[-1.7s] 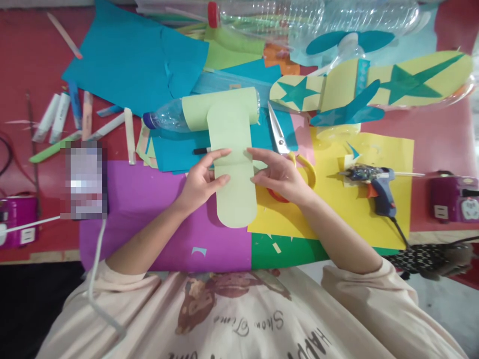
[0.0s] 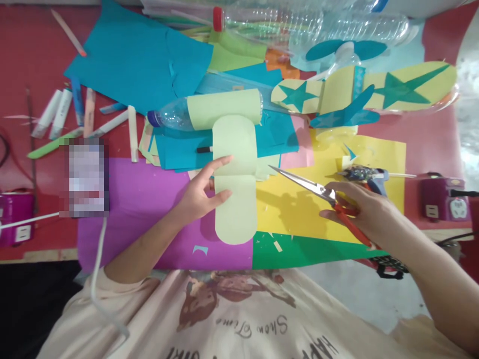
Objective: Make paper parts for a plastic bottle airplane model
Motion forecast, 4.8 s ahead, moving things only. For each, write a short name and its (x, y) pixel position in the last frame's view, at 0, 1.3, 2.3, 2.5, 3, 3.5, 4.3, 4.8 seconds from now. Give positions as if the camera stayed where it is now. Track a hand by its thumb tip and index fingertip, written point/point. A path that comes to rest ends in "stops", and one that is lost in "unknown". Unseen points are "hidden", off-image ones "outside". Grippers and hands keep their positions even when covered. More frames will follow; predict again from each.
light green rounded paper piece: (235, 146) (245, 151) (246, 152) (248, 150) (247, 151) (249, 155) (252, 159) (251, 160)
light green rounded paper piece: (236, 211) (236, 218) (236, 218) (236, 218) (236, 218) (236, 221) stops
scissors with red and yellow handles: hidden (307, 200) (307, 201) (308, 201) (309, 203) (306, 205) (302, 207) (298, 206)
left hand: (233, 192)/(231, 158) (234, 201)/(239, 167) (233, 201)/(240, 168) (233, 201)/(240, 168) (234, 202)/(241, 167) (235, 203)/(243, 170) (237, 205)/(246, 173) (238, 206)/(247, 174)

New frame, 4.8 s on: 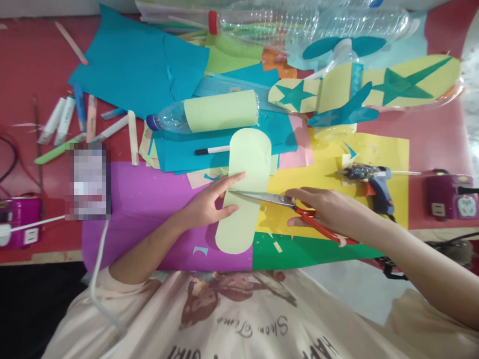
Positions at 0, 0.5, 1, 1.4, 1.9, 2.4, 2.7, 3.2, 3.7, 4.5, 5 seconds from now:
light green rounded paper piece: (249, 161) (251, 162) (248, 159) (228, 145) (243, 176) (232, 148) (222, 141) (213, 220) (212, 215) stops
light green rounded paper piece: (237, 225) (237, 225) (235, 221) (228, 208) (234, 216) (233, 191) (223, 186) (249, 210) stops
scissors with red and yellow handles: (297, 206) (295, 205) (295, 205) (303, 173) (303, 154) stops
small blue paper sheet: (192, 156) (192, 156) (192, 156) (192, 156) (192, 156) (192, 156) (192, 156) (192, 156) (192, 156) (192, 156) (208, 148)
left hand: (237, 206)/(245, 174) (238, 207)/(247, 175) (236, 204)/(244, 173) (225, 190)/(226, 156) (221, 194)/(240, 187) (216, 181)/(226, 176) (209, 164)/(202, 145) (225, 195)/(242, 195) (220, 173)/(224, 171) (217, 173)/(222, 171) (203, 165)/(215, 161)
right hand: (283, 218)/(285, 203) (282, 219)/(282, 203) (282, 218)/(285, 202) (300, 187)/(301, 172) (298, 161)/(304, 146) (241, 176)/(248, 175) (240, 185)/(244, 184) (256, 174)/(252, 161) (261, 163)/(253, 167) (256, 165)/(246, 160) (258, 137)/(252, 112)

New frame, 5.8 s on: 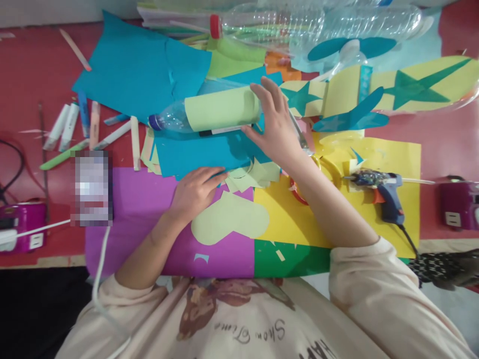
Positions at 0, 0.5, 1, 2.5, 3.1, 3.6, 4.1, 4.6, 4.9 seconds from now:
small blue paper sheet: (210, 155) (221, 154) (224, 170) (235, 187) (201, 170) (219, 186) (225, 198) (203, 183) (210, 185)
left hand: (217, 180)/(228, 176) (207, 179)/(224, 167) (240, 223)/(257, 188) (212, 177)/(211, 152) (178, 154)/(178, 146) (191, 167)/(193, 155) (197, 172)/(203, 162) (178, 159)/(175, 150) (183, 166)/(180, 150)
right hand: (246, 125)/(242, 89) (271, 168)/(262, 168) (262, 172)/(257, 153) (266, 170)/(266, 169) (237, 227)/(241, 202) (266, 172)/(271, 159) (261, 171)/(269, 185) (271, 164)/(270, 173) (273, 163)/(272, 172)

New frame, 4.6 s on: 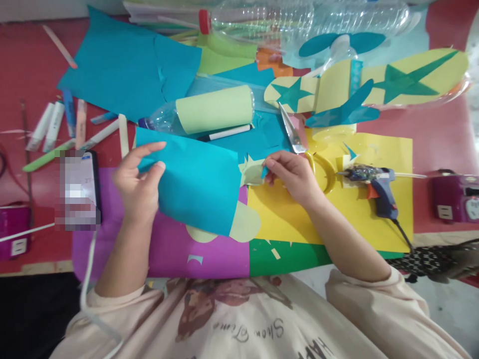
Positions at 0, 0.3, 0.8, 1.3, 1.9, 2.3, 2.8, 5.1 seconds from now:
light green rounded paper piece: (246, 224) (246, 224) (246, 224) (246, 224) (242, 221) (252, 186) hidden (249, 180)
small blue paper sheet: (193, 182) (201, 184) (203, 185) (194, 181) (186, 178) (196, 183) (239, 160) (268, 84)
large blue paper sheet: (132, 66) (132, 66) (132, 66) (132, 66) (132, 66) (132, 66) (132, 66) (118, 53)
tiny blue paper scrap: (264, 173) (265, 173) (282, 179) (279, 177) (275, 174) hidden hidden hidden
left hand: (167, 158)/(164, 148) (173, 165)/(169, 148) (174, 164)/(171, 148) (159, 167)/(166, 149) (146, 161)/(154, 145) (160, 161)/(166, 147) (198, 173)/(197, 146) (169, 78)/(166, 87)
right hand: (262, 161)/(263, 170) (264, 159)/(264, 169) (275, 154)/(282, 182) (255, 176)/(252, 181) (239, 206)/(243, 206) (257, 178)/(251, 177) (265, 159)/(277, 166) (262, 163)/(260, 173)

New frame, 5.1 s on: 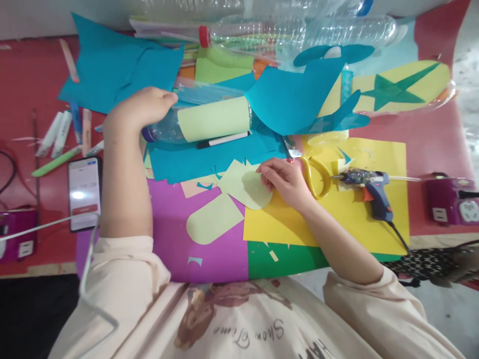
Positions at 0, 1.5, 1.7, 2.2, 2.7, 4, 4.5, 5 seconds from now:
light green rounded paper piece: (214, 219) (214, 219) (214, 219) (214, 219) hidden (216, 196) (261, 134) (281, 130)
plastic bottle wrapped in green paper: (199, 122) (189, 75) (184, 63) (186, 58) stops
large blue paper sheet: (123, 68) (380, 70) (384, 68) (227, 165) (204, 231) (184, 242) (198, 224) (201, 220)
left hand: (171, 89)/(168, 96) (194, 100)/(179, 52) (186, 81)/(172, 44) (181, 141)/(169, 89) (192, 185)/(204, 192) (188, 192)/(185, 200) (192, 173)/(198, 180) (235, 203)/(242, 178)
right hand: (258, 168)/(257, 177) (352, 138)/(358, 117) (354, 139)/(366, 116) (274, 165)/(272, 156) (235, 218)/(217, 206) (228, 200)/(229, 196) (264, 150)/(265, 148) (285, 147)/(305, 119)

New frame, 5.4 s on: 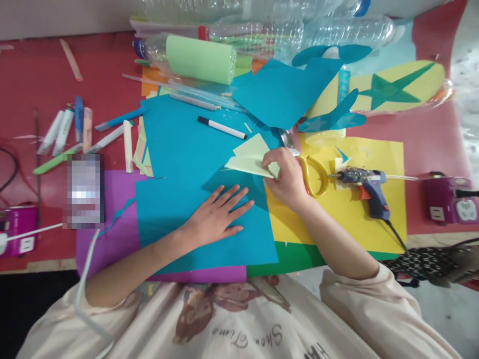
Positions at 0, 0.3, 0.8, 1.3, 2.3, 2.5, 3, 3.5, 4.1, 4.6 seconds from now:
white marker pen: (225, 129) (225, 129) (225, 129) (225, 128) (241, 124) (241, 128) (238, 128) (251, 114) (290, 146) (284, 153)
black marker cap: (203, 120) (203, 120) (203, 120) (203, 120) (231, 119) (230, 124) (227, 125) (205, 116) stops
left hand: (242, 225)/(253, 201) (243, 221)/(251, 202) (251, 215)/(259, 192) (252, 213)/(262, 193) (253, 210)/(261, 187) stops
right hand: (267, 166)/(261, 171) (260, 168)/(249, 177) (265, 169)/(244, 162) (241, 132)/(235, 124) (231, 124)/(232, 125) (230, 127)/(234, 128) (223, 132)/(231, 131) (242, 120)/(238, 101) (262, 141)/(260, 143) (263, 141)/(265, 140)

